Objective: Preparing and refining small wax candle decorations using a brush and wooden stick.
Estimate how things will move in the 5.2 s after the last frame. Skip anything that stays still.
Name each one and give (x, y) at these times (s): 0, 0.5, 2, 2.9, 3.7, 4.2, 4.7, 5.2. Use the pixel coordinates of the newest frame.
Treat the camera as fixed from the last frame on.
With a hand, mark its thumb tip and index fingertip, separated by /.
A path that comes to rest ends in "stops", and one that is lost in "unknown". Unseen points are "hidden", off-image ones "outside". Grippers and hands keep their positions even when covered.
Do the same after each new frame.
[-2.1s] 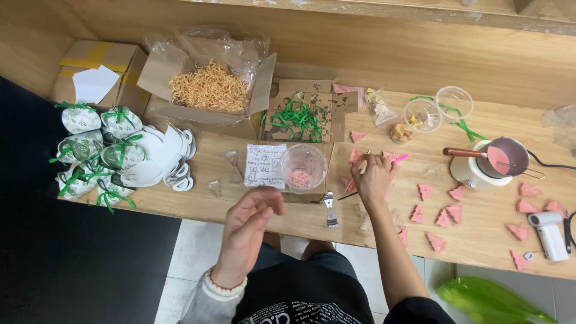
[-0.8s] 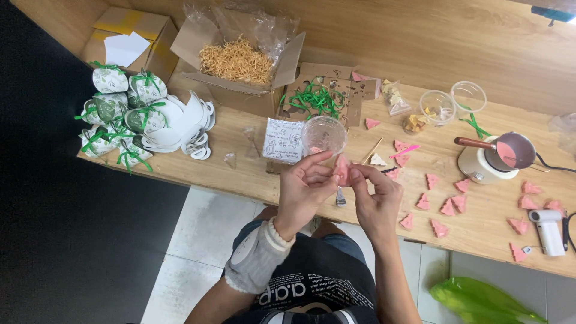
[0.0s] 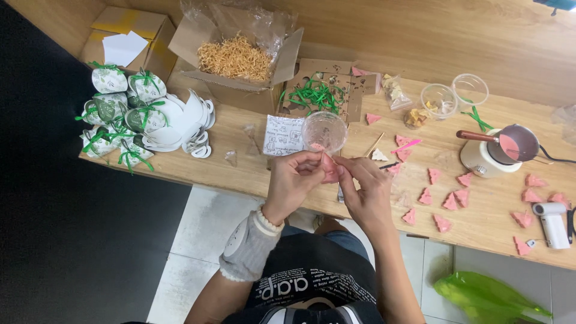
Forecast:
pink wax tree: (328, 167) (325, 157) (281, 163) (305, 153) (324, 137) (327, 137) stops
clear plastic tree mold: (328, 167) (325, 156) (281, 163) (305, 153) (326, 135) (329, 135) stops
thin wooden stick: (372, 148) (372, 148) (372, 148) (399, 148) (395, 140) (398, 137) stops
left hand: (323, 171)/(328, 161) (319, 160)/(321, 141) (273, 157)/(287, 152) (298, 140)/(311, 134) (322, 119)/(335, 120) (323, 118)/(334, 117) stops
right hand: (341, 169)/(338, 158) (337, 155)/(335, 145) (375, 173)/(375, 167) (390, 150)/(387, 147) (345, 124)/(348, 128) (346, 124)/(349, 130) (351, 127)/(351, 132) (349, 130)/(352, 135)

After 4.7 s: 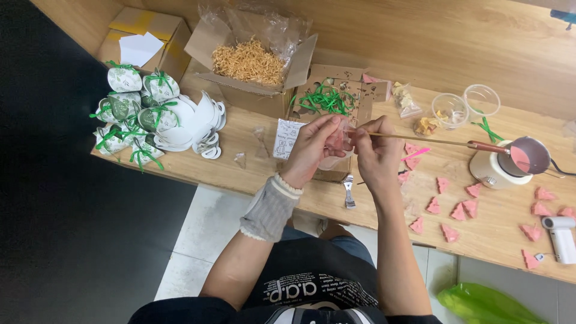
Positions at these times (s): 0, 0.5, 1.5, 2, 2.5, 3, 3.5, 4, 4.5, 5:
thin wooden stick: (409, 138) (409, 140) (408, 140) (407, 142) (408, 143) (413, 146) (412, 145) (412, 152) (410, 150) (406, 152)

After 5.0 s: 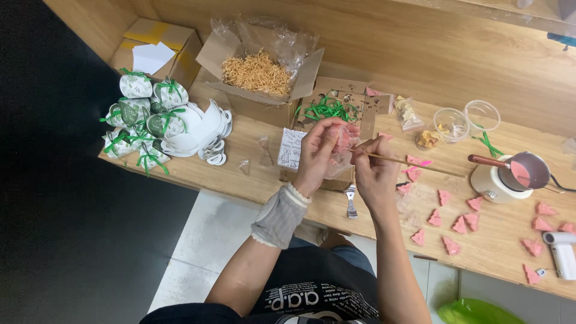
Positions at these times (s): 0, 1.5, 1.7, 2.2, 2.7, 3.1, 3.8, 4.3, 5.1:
pink wax tree: (343, 140) (336, 146) (337, 146) (338, 146) (333, 153) (337, 158) (334, 158) (337, 158) (332, 156)
clear plastic tree mold: (343, 140) (336, 146) (337, 146) (338, 146) (333, 153) (337, 158) (334, 158) (337, 158) (332, 156)
thin wooden stick: (409, 164) (388, 165) (397, 165) (398, 160) (395, 177) (391, 178) (380, 180) (382, 180) (375, 190)
left hand: (336, 129)/(346, 124) (320, 119)/(339, 137) (318, 119)/(339, 137) (320, 120)/(341, 139) (330, 136)/(340, 142) (332, 140)/(342, 148) (333, 141)/(338, 149) (333, 141)/(343, 147) (330, 140)/(337, 145)
right hand: (361, 148)/(364, 154) (344, 153)/(345, 156) (350, 151)/(354, 156) (353, 153)/(355, 156) (349, 155)/(349, 153) (354, 151)/(356, 152) (350, 154)/(351, 154) (352, 154)/(353, 155) (344, 165)/(345, 163)

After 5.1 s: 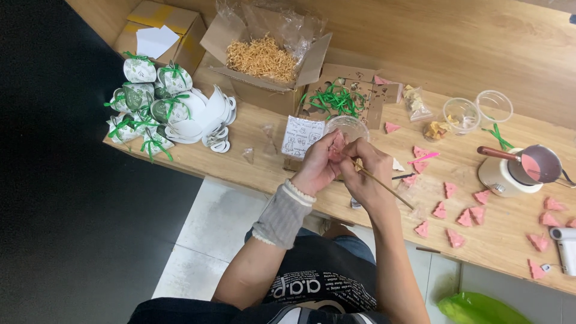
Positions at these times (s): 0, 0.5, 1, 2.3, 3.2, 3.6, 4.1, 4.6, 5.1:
pink wax tree: (337, 148) (338, 147) (338, 148) (337, 146) (339, 145) (336, 133) (350, 132) (345, 135) (350, 134)
clear plastic tree mold: (337, 148) (338, 147) (338, 148) (337, 146) (339, 145) (336, 133) (350, 132) (345, 135) (350, 134)
thin wooden stick: (381, 184) (389, 177) (396, 175) (398, 181) (394, 173) (454, 179) (380, 173) (373, 166) (373, 166)
small metal scraper tool: (355, 197) (355, 197) (355, 197) (355, 197) (355, 197) (355, 197) (355, 197) (357, 193) (477, 138)
left hand: (335, 131)/(342, 136) (336, 130)/(344, 139) (338, 130)/(345, 137) (337, 129)/(340, 138) (338, 127)/(340, 142) (331, 116)/(341, 119) (345, 139)/(353, 121) (345, 143)/(347, 120) (350, 145)/(349, 112)
right hand: (349, 157)/(350, 155) (349, 158)/(350, 156) (350, 156)/(350, 155) (345, 158)/(348, 158) (348, 161)/(350, 163) (400, 152)/(400, 148) (373, 177)/(371, 184) (350, 204)/(355, 219) (432, 153)/(432, 171)

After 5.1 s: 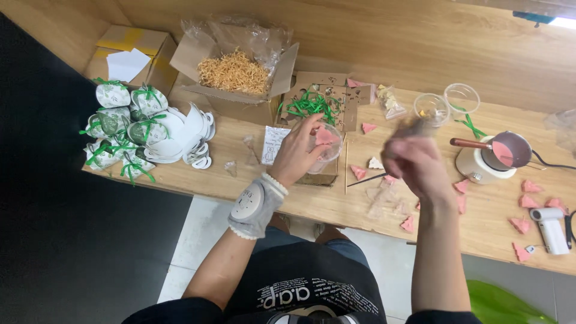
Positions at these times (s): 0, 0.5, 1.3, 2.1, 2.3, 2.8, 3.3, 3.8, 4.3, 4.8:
pink wax tree: (324, 136) (327, 133) (324, 135) (309, 131) (314, 135) (329, 150) (329, 155) (319, 151) stops
clear plastic tree mold: (324, 136) (327, 133) (325, 134) (309, 131) (314, 135) (329, 150) (328, 155) (317, 151) (312, 155) (313, 150)
small metal scraper tool: (412, 131) (405, 102) (348, 131) (374, 172) (359, 182) (346, 178) stops
left hand: (325, 146)/(320, 114) (326, 144)/(313, 108) (324, 142)/(312, 106) (297, 124)/(313, 130) (301, 129)/(322, 130) (320, 139)/(339, 145) (326, 150)/(336, 154) (304, 136)/(322, 140) (312, 142)/(318, 144) (308, 142)/(317, 140)
right hand: (399, 146)/(403, 164) (398, 120)/(399, 136) (368, 123)/(371, 139) (388, 175)/(382, 181) (372, 192)/(365, 196) (336, 144)/(330, 139) (337, 147)/(334, 141) (328, 158)/(325, 140) (315, 160)/(319, 150) (325, 154)/(325, 151)

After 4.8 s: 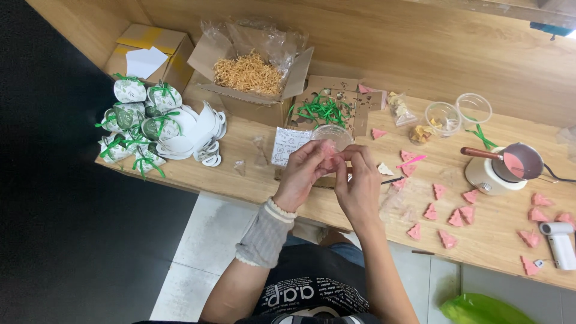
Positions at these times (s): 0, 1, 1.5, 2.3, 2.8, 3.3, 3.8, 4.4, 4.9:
pink wax tree: (330, 157) (331, 144) (331, 133) (342, 131) (340, 139) (341, 139) (331, 138) stops
clear plastic tree mold: (329, 155) (328, 143) (327, 132) (322, 132) (249, 173) (261, 161) (261, 161) hidden hidden
left hand: (322, 147)/(331, 145) (326, 135)/(334, 133) (322, 123)/(332, 119) (313, 121)/(321, 121) (252, 173)/(245, 168) (252, 155)/(250, 153) (314, 128)/(333, 134) (317, 133)/(328, 128) (321, 144)/(329, 129)
right hand: (340, 160)/(340, 157) (344, 146)/(347, 148) (342, 135)/(346, 134) (349, 134)/(352, 136) (346, 142)/(351, 143) (347, 145)/(352, 143) (339, 141)/(341, 137) (383, 140)/(383, 147) (363, 190)/(375, 186)

